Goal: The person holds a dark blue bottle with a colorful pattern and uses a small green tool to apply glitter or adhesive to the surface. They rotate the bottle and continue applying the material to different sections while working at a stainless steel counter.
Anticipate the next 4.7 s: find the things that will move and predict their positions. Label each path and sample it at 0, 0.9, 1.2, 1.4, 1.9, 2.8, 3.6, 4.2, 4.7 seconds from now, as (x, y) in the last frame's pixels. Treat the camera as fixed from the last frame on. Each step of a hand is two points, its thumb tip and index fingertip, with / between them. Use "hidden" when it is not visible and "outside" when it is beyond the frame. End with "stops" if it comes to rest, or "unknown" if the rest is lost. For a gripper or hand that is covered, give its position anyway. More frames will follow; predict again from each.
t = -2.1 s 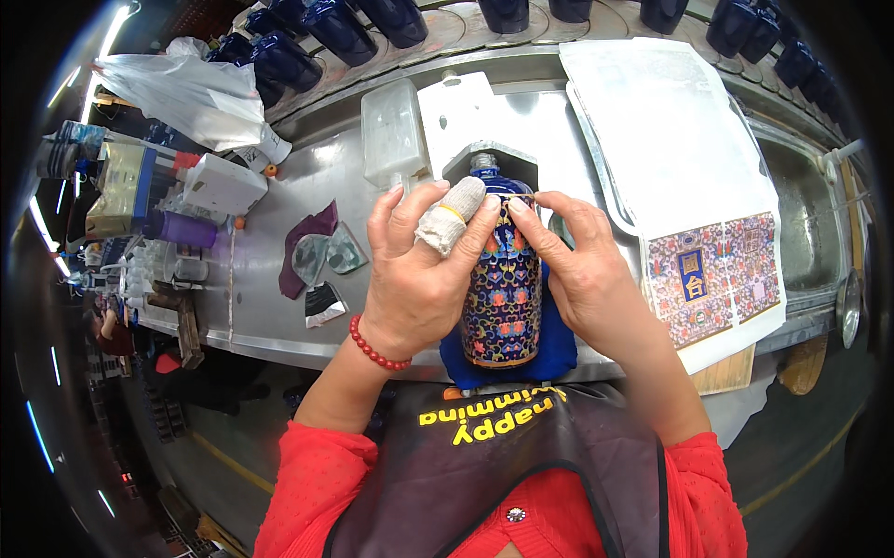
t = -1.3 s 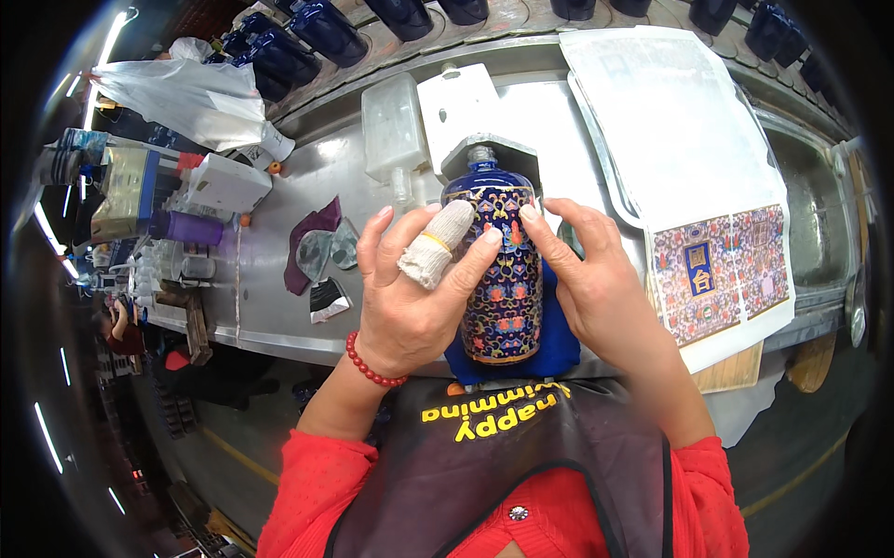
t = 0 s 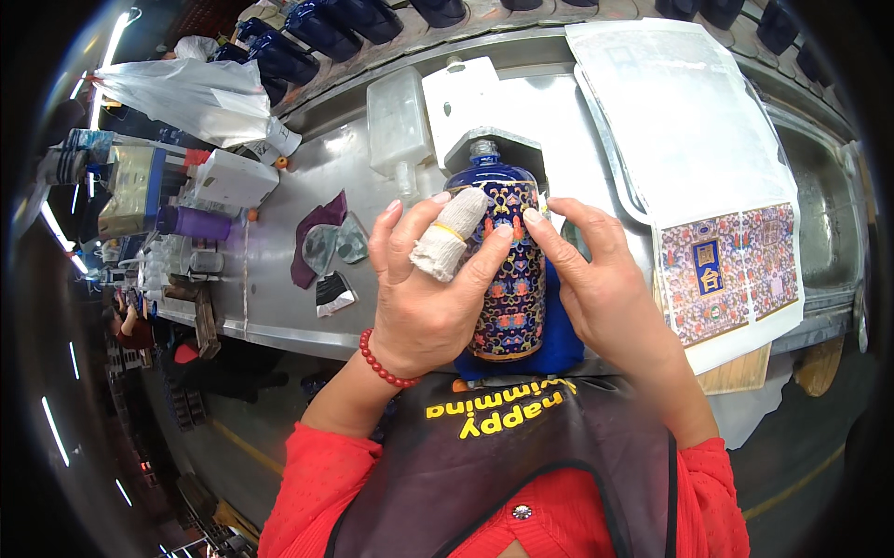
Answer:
green scraper tool: (574, 240) (564, 238) (568, 242) (565, 237) (577, 224) (556, 189) (559, 192) (567, 202) (576, 200)
left hand: (470, 272)/(502, 232) (453, 264)/(500, 223) (462, 266)/(489, 228) (463, 268)/(494, 234) (463, 263)/(490, 230) (477, 252)/(485, 216) (477, 269)/(508, 230) (479, 261)/(506, 235) (479, 260)/(507, 233)
right hand: (573, 272)/(530, 216) (556, 270)/(516, 218) (557, 273)/(520, 223) (554, 270)/(517, 221) (568, 261)/(537, 204) (556, 200)/(529, 172) (568, 208)/(539, 179) (567, 219)/(542, 192) (577, 210)/(552, 180)

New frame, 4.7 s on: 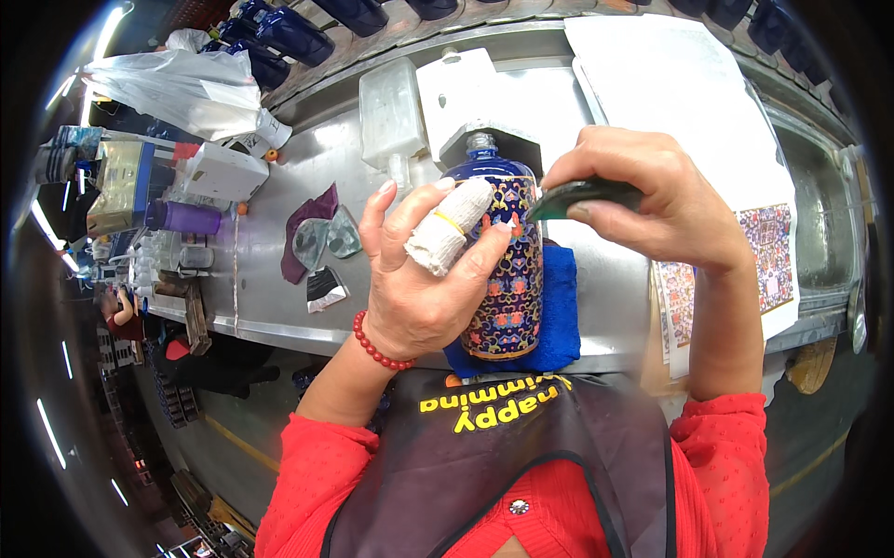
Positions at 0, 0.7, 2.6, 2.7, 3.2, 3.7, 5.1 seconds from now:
green scraper tool: (577, 197) (561, 211) (576, 204) (573, 213) (561, 237) (567, 252) (564, 289)
left hand: (475, 257)/(504, 230) (484, 252)/(501, 230) (472, 258)/(505, 228) (472, 257)/(504, 227) (452, 261)/(487, 228) (454, 265)/(489, 227) (458, 305)/(488, 262)
right hand: (577, 207)/(553, 176) (525, 225)/(539, 205) (573, 234)/(542, 193) (567, 246)/(533, 208) (559, 262)/(508, 223) (553, 281)/(521, 233) (555, 315)/(521, 267)

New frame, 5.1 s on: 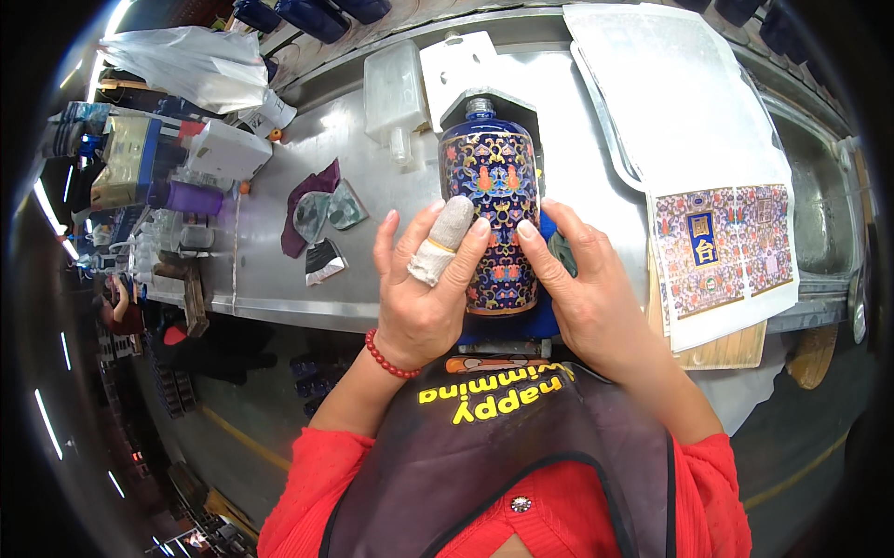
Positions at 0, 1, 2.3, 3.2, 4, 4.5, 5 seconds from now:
green scraper tool: (562, 251) (566, 290) (572, 276) (566, 281) (566, 289) (566, 294) (559, 301)
left hand: (455, 268)/(485, 221) (465, 306)/(495, 275) (462, 309)/(506, 288) (468, 311)/(496, 271) (463, 308)/(496, 276) (461, 312)/(494, 301) (460, 314)/(488, 296)
right hand: (553, 281)/(518, 225) (553, 324)/(523, 274) (551, 308)/(534, 255) (542, 311)/(518, 266) unknown

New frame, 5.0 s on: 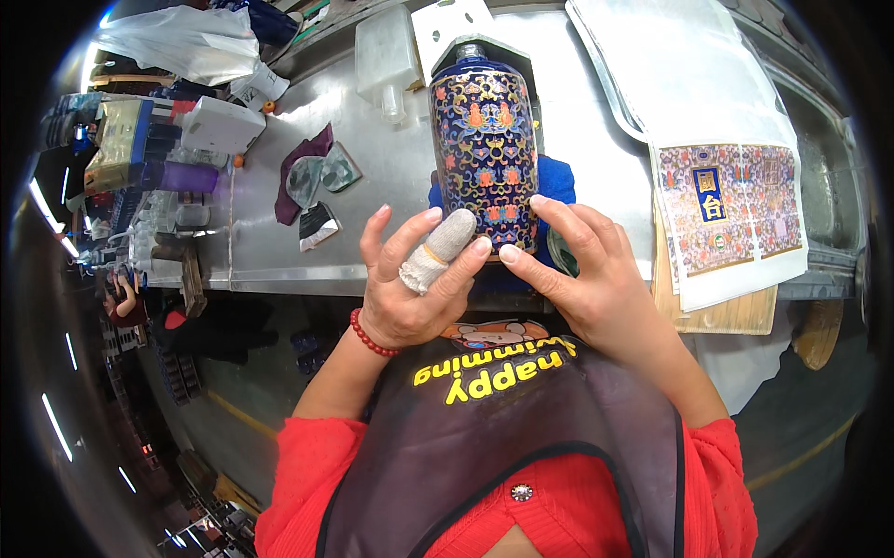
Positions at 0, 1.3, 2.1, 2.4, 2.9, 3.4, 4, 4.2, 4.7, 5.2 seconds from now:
green scraper tool: (562, 251) (566, 226) (560, 138) (561, 137) (533, 139) (524, 91) (509, 27) (504, 32) (501, 28) (515, 27)
left hand: (456, 269)/(485, 246) (487, 181)/(466, 96) (486, 161)/(468, 89) (479, 152)/(465, 86) (451, 119)/(443, 77) (445, 108)/(461, 78) (441, 116)/(442, 92) (443, 124)/(443, 99) (443, 110)/(442, 85) (451, 108)/(455, 86)
right hand: (551, 279)/(507, 245) (545, 260)/(517, 207) (519, 199)/(521, 109) (518, 199)/(517, 109) (498, 197)/(506, 108) (538, 191)/(530, 98) (483, 22)/(470, 6) (477, 35)/(465, 20) (468, 32)/(460, 23) (487, 21)/(478, 17)

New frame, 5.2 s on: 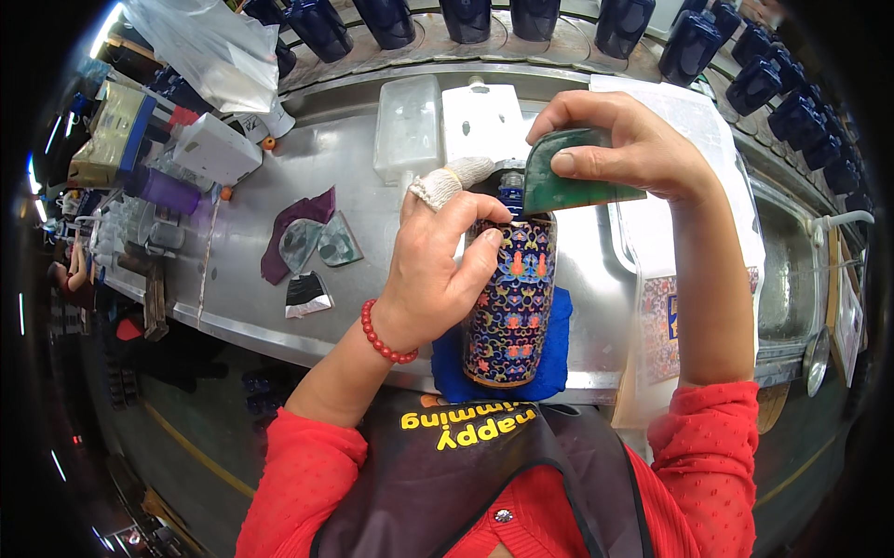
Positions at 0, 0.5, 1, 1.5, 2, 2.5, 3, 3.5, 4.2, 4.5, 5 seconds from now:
green scraper tool: (570, 174) (561, 188) (610, 207) (587, 258) (574, 260) (574, 261) (574, 266) (574, 269) (572, 270) (562, 299) (543, 345)
left hand: (489, 238)/(498, 216) (487, 237)/(492, 210) (509, 225)/(511, 209) (499, 220)/(492, 198) (511, 220)/(494, 196) (501, 212)/(487, 189) (503, 311)/(494, 212) (523, 338)/(507, 219) (526, 339)/(517, 238) (502, 393)/(488, 296) (504, 361)/(470, 292)
right hand: (552, 166)/(534, 145) (543, 188)/(523, 159) (609, 188)/(598, 160) (582, 285)/(556, 231) (563, 289)/(541, 230) (558, 290)/(539, 230) (563, 294)/(546, 231) (557, 296)/(544, 233) (558, 294)/(540, 235) (569, 285)/(561, 227) (561, 341)/(554, 340)

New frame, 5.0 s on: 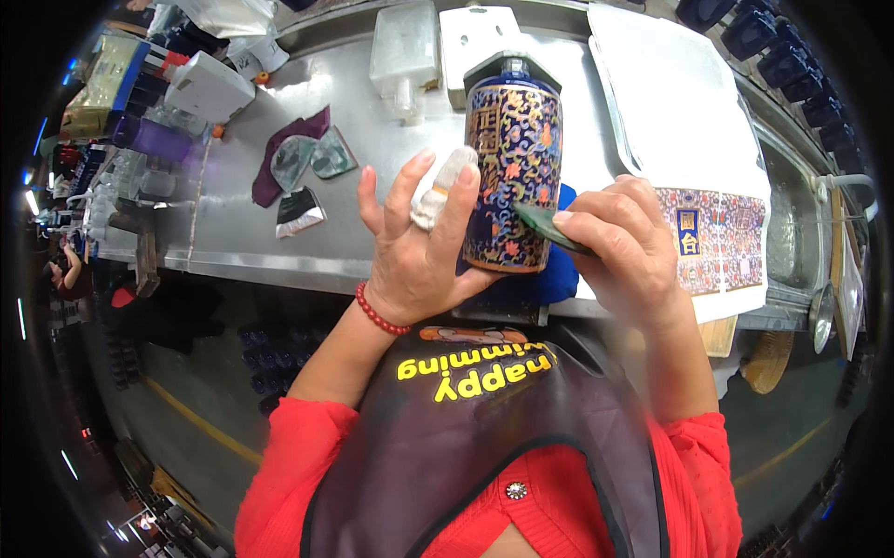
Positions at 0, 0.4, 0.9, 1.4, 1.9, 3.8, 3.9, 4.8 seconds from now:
green scraper tool: (553, 229) (586, 247) (559, 294) (589, 255) (598, 279) (581, 256) (581, 256) (597, 245)
left hand: (508, 264)/(471, 170) (499, 252)/(460, 146) (500, 267)/(475, 153) (495, 280)/(523, 272) (481, 284)/(499, 255) (507, 277)/(452, 176) stops
right hand: (571, 231)/(566, 214) (579, 250)/(594, 231) (575, 308)/(579, 289) (601, 275)/(597, 234) (602, 275)/(612, 236) (545, 255)/(557, 241) (545, 254)/(558, 241) (566, 246)/(577, 210)

